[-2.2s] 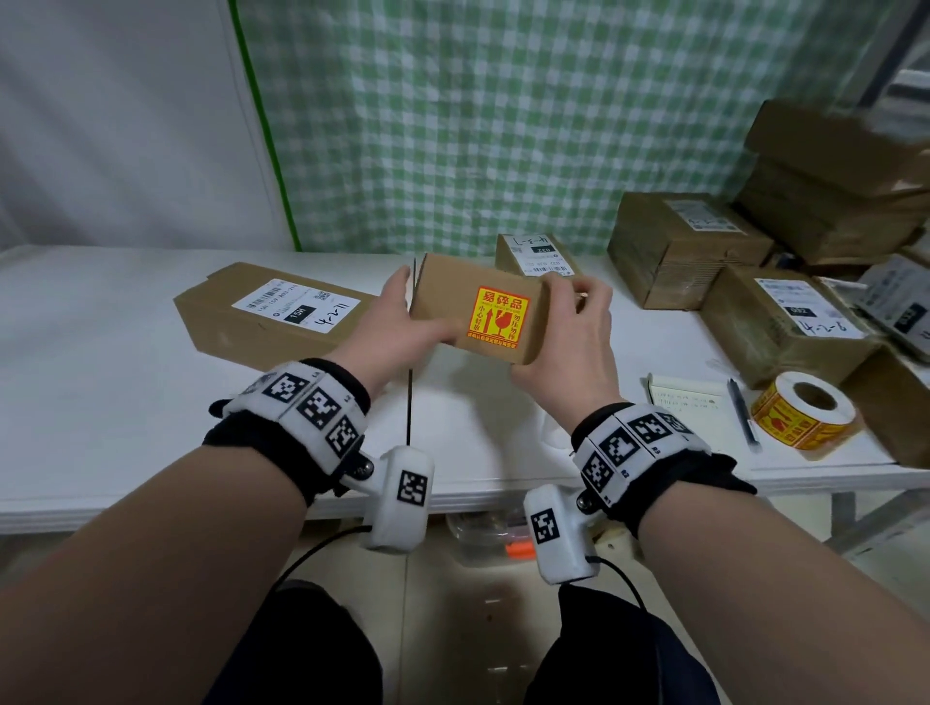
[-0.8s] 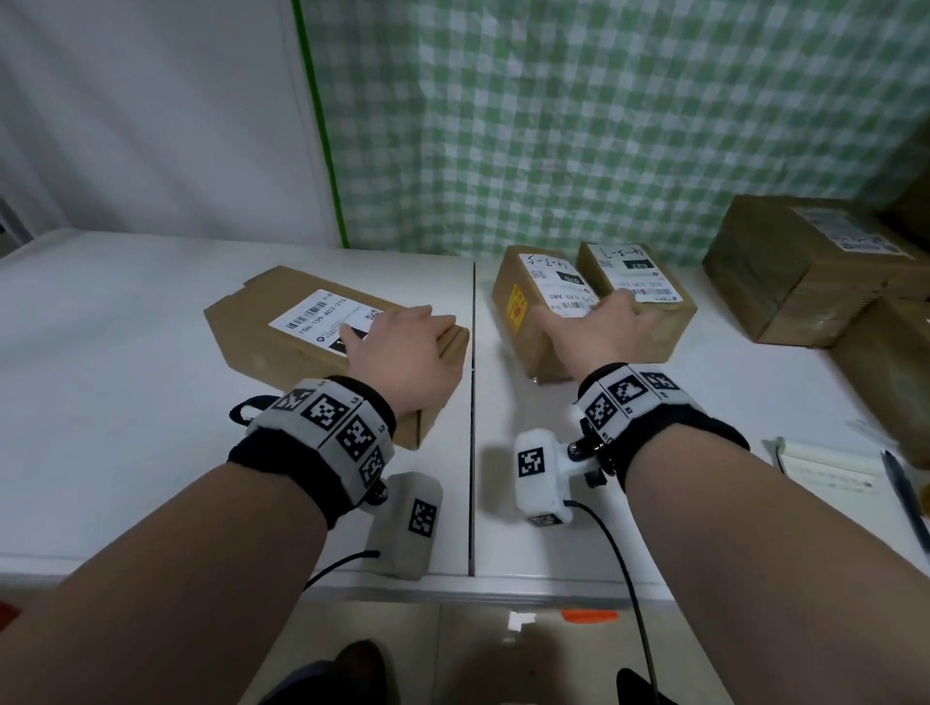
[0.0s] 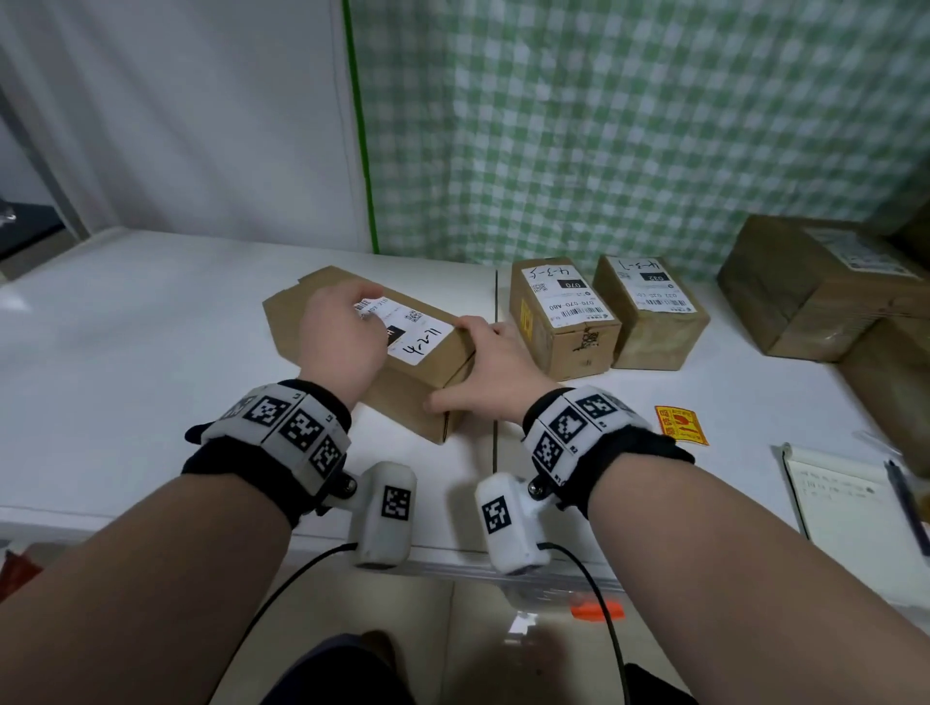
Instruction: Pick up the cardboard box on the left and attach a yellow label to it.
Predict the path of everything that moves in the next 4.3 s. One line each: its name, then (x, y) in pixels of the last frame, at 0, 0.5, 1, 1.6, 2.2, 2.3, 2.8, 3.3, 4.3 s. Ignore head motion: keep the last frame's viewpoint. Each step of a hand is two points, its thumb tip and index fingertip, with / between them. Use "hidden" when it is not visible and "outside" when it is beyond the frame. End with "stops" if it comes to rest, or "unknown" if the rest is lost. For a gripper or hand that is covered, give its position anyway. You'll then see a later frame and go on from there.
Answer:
long cardboard box: (375, 346) (472, 343) (595, 392) (592, 410) (529, 425) (530, 421) (532, 410) (534, 393) (537, 416)
yellow fragile label: (680, 424) (680, 424) (680, 424) (680, 424) (680, 424) (680, 424) (674, 423) (668, 421) (697, 356)
left hand: (366, 313)/(383, 286) (395, 341)/(337, 281) (457, 361)/(435, 306) (466, 351)/(437, 320) (433, 364)/(382, 331) (444, 369)/(380, 326) (595, 462)/(565, 337) (627, 411)/(562, 325) (635, 437)/(565, 347)
right hand: (425, 401)/(453, 319) (547, 431)/(555, 321) (713, 464)/(753, 314) (748, 375)/(724, 351) (637, 395)/(657, 368) (638, 396)/(659, 367) (667, 379)/(639, 390) (689, 418)/(675, 405) (706, 348)/(709, 343)

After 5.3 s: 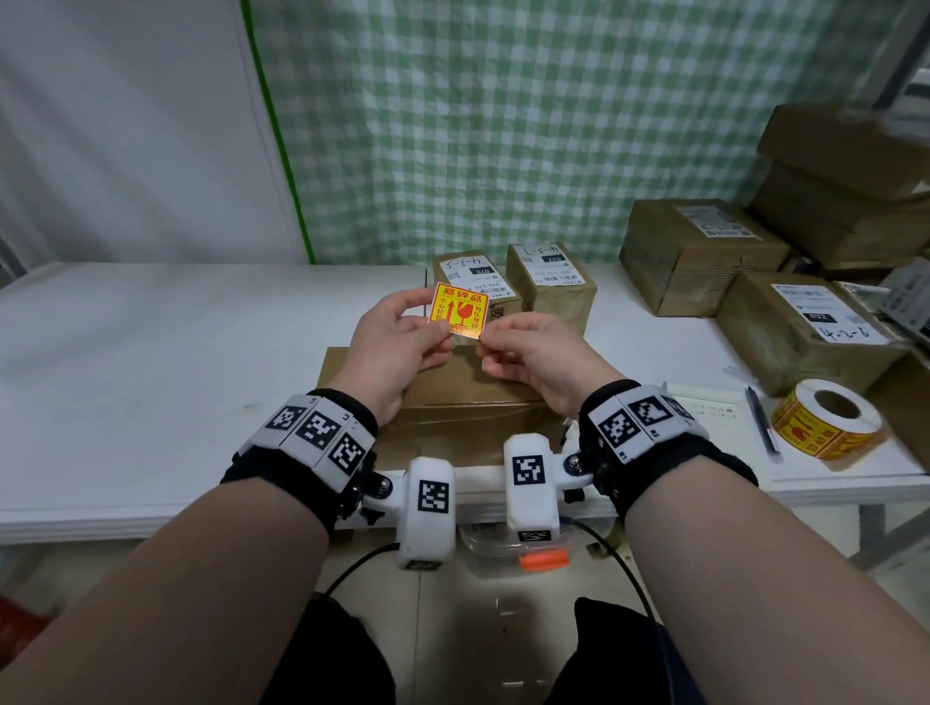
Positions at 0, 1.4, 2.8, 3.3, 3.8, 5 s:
yellow fragile label: (459, 310) (475, 340) (467, 326) (470, 319) (465, 319) (448, 304)
white label backing paper: hidden hidden (481, 322) (486, 314) (486, 314) (504, 297)
left hand: (446, 324)/(437, 296) (475, 340)/(480, 335) (454, 323)/(470, 333) (487, 342)/(474, 335) (460, 334)/(465, 343) (416, 311)/(425, 312)
right hand: (478, 336)/(481, 336) (473, 346)/(473, 351) (477, 333)/(484, 338) (481, 327)/(488, 335) (485, 321)/(492, 333) (521, 309)/(527, 310)

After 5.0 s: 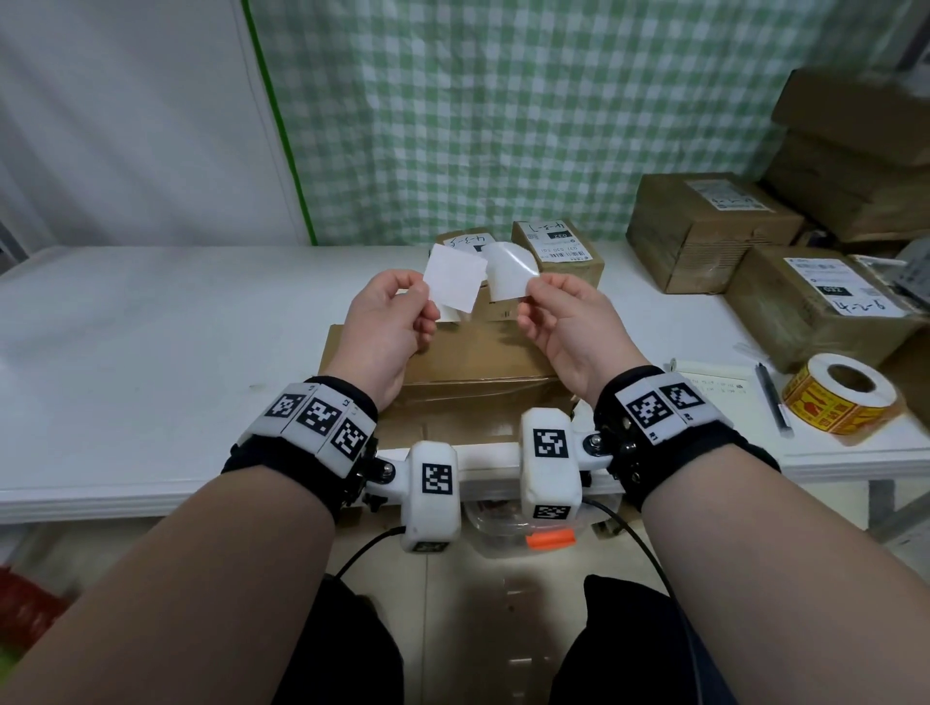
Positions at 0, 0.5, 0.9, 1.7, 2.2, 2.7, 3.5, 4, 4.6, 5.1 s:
long cardboard box: (448, 381) (448, 381) (448, 381) (448, 381) (448, 381) (448, 381) (453, 381) (427, 326) (399, 235) (402, 295)
yellow fragile label: (453, 278) (488, 298) (493, 294) (464, 319) (457, 337) (456, 344) (458, 345) (478, 313) (456, 225) hidden
left hand: (421, 286)/(430, 287) (463, 316)/(470, 304) (468, 304)/(460, 266) (441, 307)/(435, 324) (431, 319)/(426, 343) (426, 325)/(420, 335) (436, 403)/(431, 310) (378, 254)/(349, 265) (330, 258)/(342, 267) (392, 307)/(395, 311)
right hand: (528, 283)/(534, 283) (610, 345)/(602, 344) (554, 291)/(558, 313) (484, 309)/(492, 331) (478, 321)/(483, 330) (469, 329)/(491, 324) (477, 402)/(484, 307) (519, 361)/(509, 272) (546, 301)/(549, 212) (521, 358)/(532, 306)

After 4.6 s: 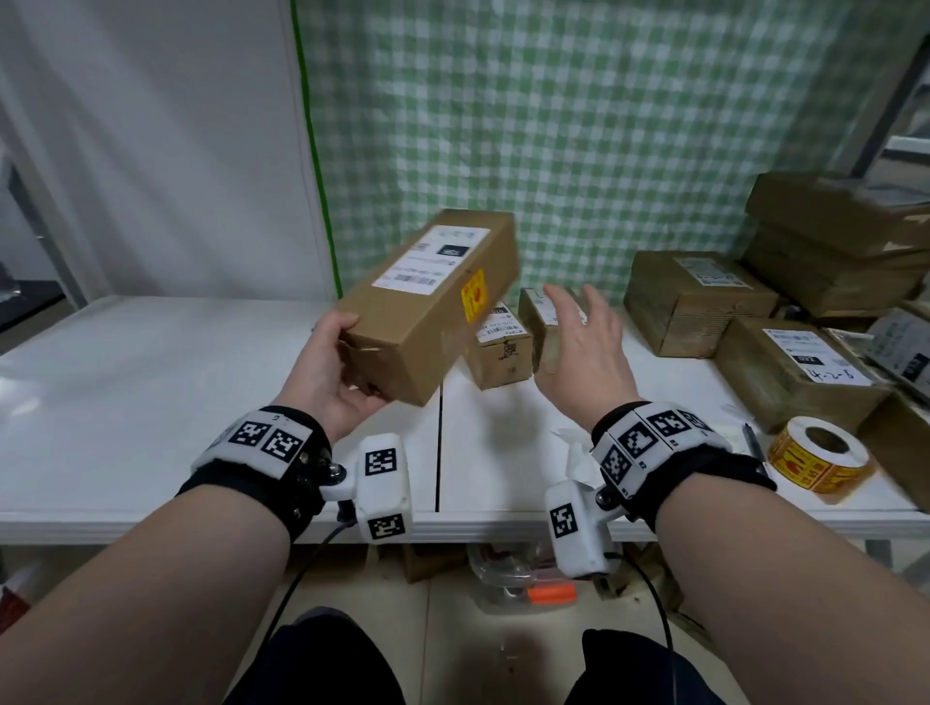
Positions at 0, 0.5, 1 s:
long cardboard box: (429, 304) (423, 352) (446, 334)
left hand: (369, 319)/(377, 326) (413, 360)/(416, 364) (428, 337)/(426, 347)
right hand: (548, 360)/(551, 287) (526, 409)/(536, 363) (526, 402)/(535, 367)

